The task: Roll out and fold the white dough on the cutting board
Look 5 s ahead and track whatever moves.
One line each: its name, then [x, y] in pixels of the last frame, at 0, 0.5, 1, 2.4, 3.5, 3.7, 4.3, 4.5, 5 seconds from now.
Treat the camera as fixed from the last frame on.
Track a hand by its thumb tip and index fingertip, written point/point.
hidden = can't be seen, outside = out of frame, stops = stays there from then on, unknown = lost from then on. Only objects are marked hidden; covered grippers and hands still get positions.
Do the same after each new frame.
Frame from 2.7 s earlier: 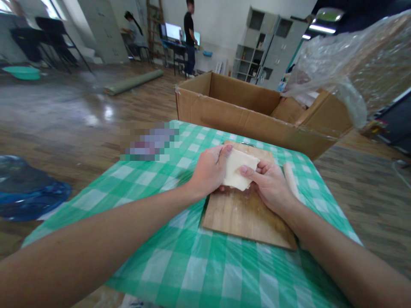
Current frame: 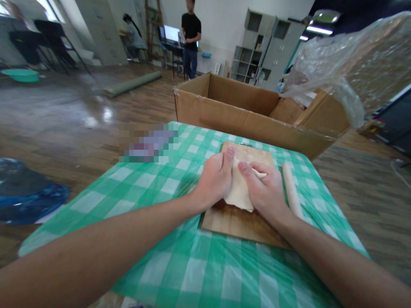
white dough: [239, 186] [234, 189] [237, 182] [247, 175] [238, 193] [240, 186] [244, 184] [250, 176] [240, 189]
left hand: [236, 146]/[234, 170] [233, 146]/[229, 176] [235, 147]/[230, 174] [242, 154]/[240, 169] [241, 159]/[240, 173] [244, 157]/[239, 176] [246, 155]/[240, 177] [247, 158]/[245, 167] [242, 157]/[238, 171]
right hand: [239, 164]/[239, 178] [234, 168]/[232, 183] [244, 162]/[240, 178] [259, 153]/[250, 168] [239, 166]/[236, 181] [244, 163]/[240, 178] [250, 159]/[244, 175] [263, 152]/[251, 165] [246, 162]/[243, 182]

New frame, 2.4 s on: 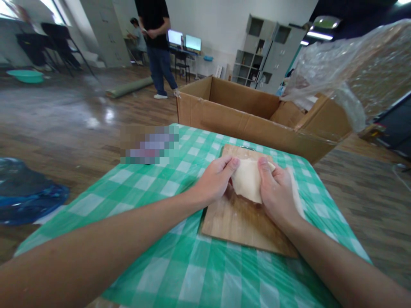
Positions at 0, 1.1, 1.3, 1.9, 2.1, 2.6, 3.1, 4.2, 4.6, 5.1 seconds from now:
white dough: [248, 179] [238, 197] [240, 190] [244, 188] [251, 180] [240, 193] [247, 189] [245, 181] [241, 199] [241, 198]
left hand: [243, 158]/[240, 172] [241, 162]/[241, 176] [244, 160]/[239, 180] [246, 159]/[241, 181] [247, 162]/[245, 171] [242, 161]/[238, 175] [257, 180]/[243, 186] [241, 156]/[236, 167] [243, 165]/[243, 179] [245, 158]/[237, 181]
right hand: [260, 157]/[251, 172] [240, 170]/[237, 185] [245, 167]/[240, 182] [251, 163]/[244, 179] [264, 156]/[252, 169] [247, 166]/[243, 186] [255, 161]/[253, 183] [261, 156]/[252, 178] [242, 168]/[238, 187] [242, 167]/[240, 189]

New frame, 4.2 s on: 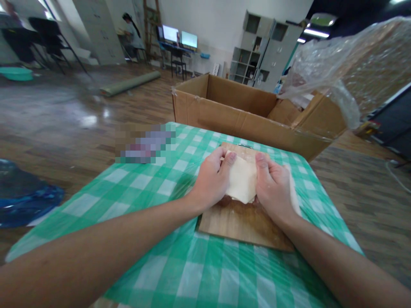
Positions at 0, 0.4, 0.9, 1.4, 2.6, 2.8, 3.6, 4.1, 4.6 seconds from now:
white dough: [242, 178] [238, 196] [238, 195] [240, 185] [240, 192] [240, 184] [241, 181] [243, 192] [241, 190]
left hand: [237, 153]/[233, 164] [240, 163]/[240, 176] [241, 155]/[234, 178] [240, 156]/[239, 172] [240, 156]/[235, 179] [240, 150]/[234, 176] [241, 153]/[237, 174] [246, 162]/[246, 181] [241, 159]/[245, 171]
right hand: [257, 153]/[249, 175] [239, 165]/[235, 184] [239, 164]/[237, 186] [246, 159]/[244, 178] [240, 158]/[237, 177] [250, 154]/[243, 170] [249, 157]/[244, 177] [243, 160]/[235, 175] [242, 160]/[237, 175]

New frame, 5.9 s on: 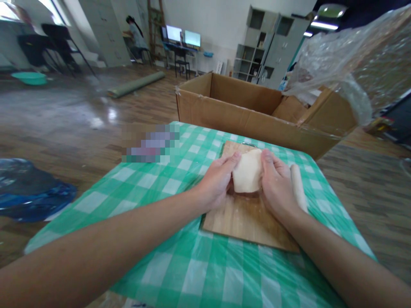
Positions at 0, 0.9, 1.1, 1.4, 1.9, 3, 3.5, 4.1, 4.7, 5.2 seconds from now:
white dough: [247, 172] [246, 185] [249, 179] [250, 174] [252, 151] [250, 186] stops
wooden rolling pin: [299, 192] [299, 192] [299, 192] [299, 192] [299, 192] [300, 198] [251, 181] [247, 174] [248, 178] [251, 186]
left hand: [241, 150]/[246, 161] [249, 160]/[248, 175] [248, 157]/[248, 167] [246, 164]/[251, 167] [241, 151]/[246, 155] [248, 198]/[252, 172] [241, 171]/[242, 162] [238, 165]/[234, 163] [242, 172]/[235, 163] [250, 194]/[236, 170]
right hand: [263, 151]/[251, 162] [249, 157]/[242, 171] [258, 152]/[248, 165] [264, 149]/[255, 161] [283, 140]/[268, 155] [295, 199]/[307, 213] [267, 192]/[265, 191] [256, 171]/[249, 165] [258, 181]/[256, 169] [260, 200]/[261, 175]

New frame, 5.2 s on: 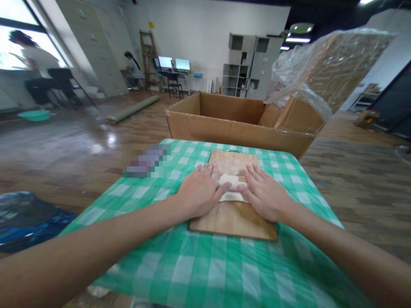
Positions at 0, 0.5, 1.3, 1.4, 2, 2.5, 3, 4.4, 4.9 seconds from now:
wooden rolling pin: [233, 187] [232, 174] [232, 179] [232, 176] [233, 170] [232, 176] [233, 171] [229, 172] [229, 178]
left hand: [231, 193]/[221, 174] [228, 166]/[226, 163] [227, 172]/[222, 167] [229, 166]/[223, 165] [226, 161]/[224, 162] [229, 169]/[224, 167] [229, 161]/[225, 159] [227, 163]/[222, 164] [224, 175]/[221, 169]
right hand: [240, 198]/[243, 176] [237, 169]/[233, 167] [239, 178]/[237, 171] [238, 173]/[236, 169] [239, 165]/[233, 160] [239, 174]/[234, 167] [238, 166]/[232, 161] [234, 168]/[233, 167] [235, 180]/[237, 169]

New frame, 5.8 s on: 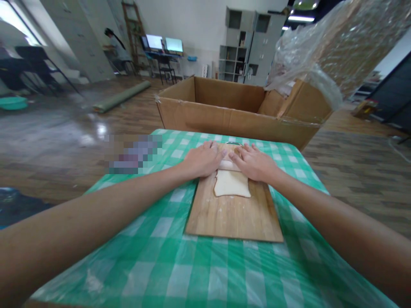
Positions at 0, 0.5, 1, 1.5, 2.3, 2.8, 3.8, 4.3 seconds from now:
wooden rolling pin: [228, 165] [233, 179] [233, 166] [233, 178] [229, 168] [230, 179] [233, 171] [232, 190]
left hand: [225, 155]/[220, 154] [226, 179]/[218, 162] [228, 156]/[221, 154] [226, 180]/[218, 163] [223, 158]/[217, 158] [225, 181]/[220, 166] [228, 161]/[220, 163] [226, 212]/[220, 181]
right hand: [236, 161]/[230, 157] [243, 181]/[246, 165] [242, 161]/[238, 156] [241, 182]/[245, 165] [237, 164]/[232, 160] [238, 187]/[246, 166] [241, 166]/[240, 160] [242, 223]/[247, 182]

